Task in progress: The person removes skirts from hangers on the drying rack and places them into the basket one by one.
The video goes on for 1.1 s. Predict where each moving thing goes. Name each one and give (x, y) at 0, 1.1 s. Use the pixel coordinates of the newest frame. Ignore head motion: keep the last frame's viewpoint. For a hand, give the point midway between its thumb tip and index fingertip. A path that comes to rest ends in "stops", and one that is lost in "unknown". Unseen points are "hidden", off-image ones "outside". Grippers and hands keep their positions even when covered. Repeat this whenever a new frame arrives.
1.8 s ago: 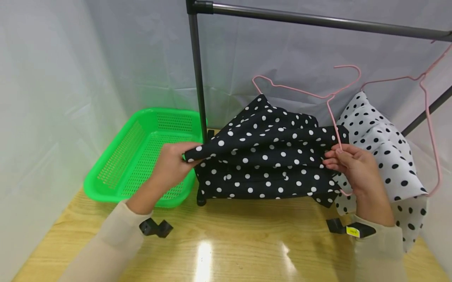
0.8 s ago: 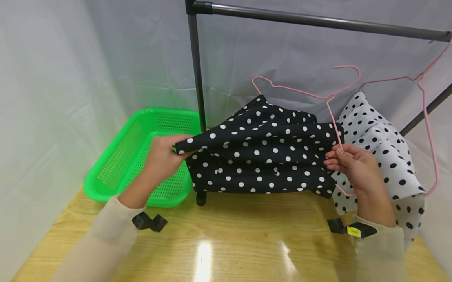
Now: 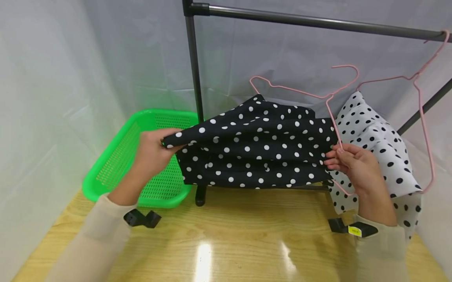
black polka-dot skirt: (254, 147) (238, 136)
left hand: (182, 138) (157, 115)

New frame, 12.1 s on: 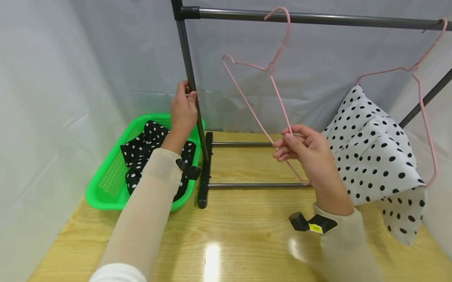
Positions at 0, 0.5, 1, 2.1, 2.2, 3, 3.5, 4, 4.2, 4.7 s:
pink wire hanger: (271, 74) (254, 66) (243, 60) (233, 66) stops
right hand: (274, 135) (260, 128) (248, 120) (238, 116) (238, 116) (237, 119) (254, 111) (281, 106) (288, 106) unknown

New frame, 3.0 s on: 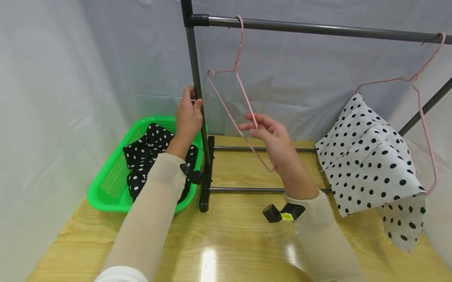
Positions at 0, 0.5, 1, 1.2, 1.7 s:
right hand: (242, 123) (259, 115) (285, 111) (292, 112) unknown

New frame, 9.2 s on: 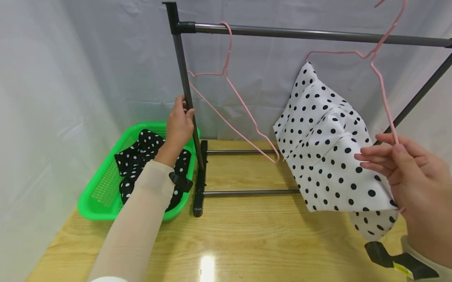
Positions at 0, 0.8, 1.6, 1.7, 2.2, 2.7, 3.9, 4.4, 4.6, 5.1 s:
white polka-dot skirt: (329, 147) (330, 143) (329, 141) (330, 140) (323, 136) (312, 134) (303, 142) (303, 141) (302, 140) (300, 140)
pink wire hanger: (371, 63) (373, 60) (376, 60) (377, 59) (365, 60) (355, 61) (354, 63) stops
left hand: (187, 104) (198, 93) (242, 126) (249, 131) (259, 146) (259, 149) (259, 148) (261, 150) (261, 151) (257, 142)
right hand: (373, 139) (373, 142) (372, 143) (372, 143) (357, 143) (349, 143) stops

